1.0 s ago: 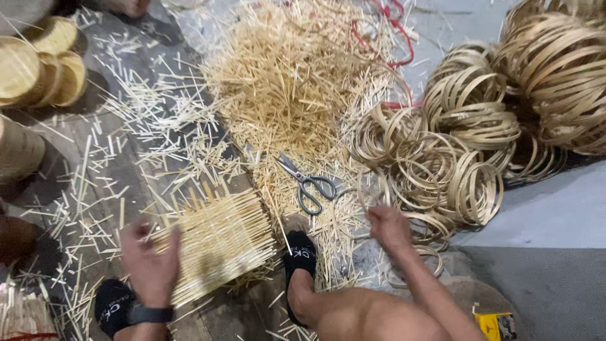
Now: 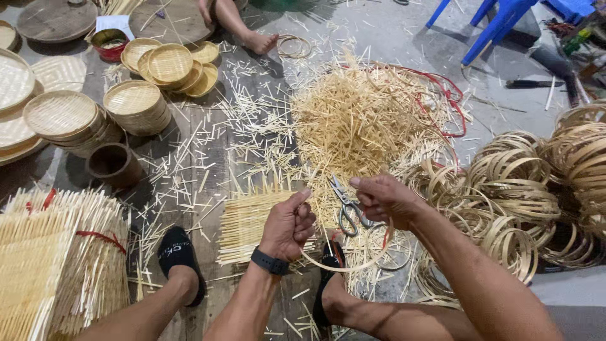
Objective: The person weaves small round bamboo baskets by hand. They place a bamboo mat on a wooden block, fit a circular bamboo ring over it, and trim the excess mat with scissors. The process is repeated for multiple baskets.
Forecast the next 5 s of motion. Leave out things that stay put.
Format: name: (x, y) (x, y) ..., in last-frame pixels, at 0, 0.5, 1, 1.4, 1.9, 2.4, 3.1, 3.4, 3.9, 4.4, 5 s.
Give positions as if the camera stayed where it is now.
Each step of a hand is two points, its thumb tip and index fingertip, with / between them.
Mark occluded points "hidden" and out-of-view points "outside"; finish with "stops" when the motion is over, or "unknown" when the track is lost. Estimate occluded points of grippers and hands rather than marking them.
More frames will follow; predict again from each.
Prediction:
thin bamboo ring strip: (346, 256) (286, 200) (290, 204) (304, 261) (301, 274) (287, 238) (285, 250) (278, 236) (251, 210) (256, 207) (264, 238)
left hand: (304, 190)/(297, 209) (256, 181)/(262, 182) (289, 203)/(284, 213) (274, 189)/(287, 217) (267, 194)/(279, 219) (252, 185)/(255, 200) (252, 191)/(247, 207) (240, 194)/(241, 206) (218, 198)/(226, 207) (215, 196)/(222, 207) (237, 235)/(232, 234)
right hand: (355, 180)/(375, 198) (425, 134)/(428, 109) (302, 211)/(301, 205) (285, 222)/(291, 214) (287, 217)/(289, 209) (317, 184)/(306, 200) (300, 182)/(309, 199) (299, 197)/(300, 197) (256, 235)/(257, 234) (307, 190)/(312, 185) (287, 227)/(291, 222)

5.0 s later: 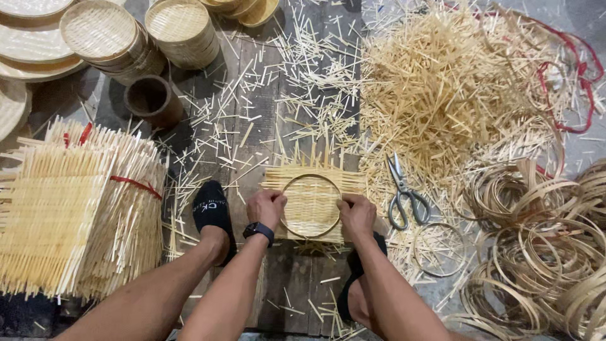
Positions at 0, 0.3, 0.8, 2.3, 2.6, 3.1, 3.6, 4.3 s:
left hand: (282, 196)/(278, 193) (282, 193)/(276, 192) (282, 193)/(276, 193) (307, 173)/(307, 171) (307, 172)/(308, 170) (307, 165)/(305, 168) (308, 170)/(301, 177) (277, 182)/(272, 181)
right hand: (339, 200)/(344, 195) (338, 199)/(342, 194) (337, 199)/(342, 195) (296, 233)/(301, 195) (296, 232)/(302, 196) (316, 170)/(317, 172) (319, 163)/(321, 178) (281, 172)/(291, 174)

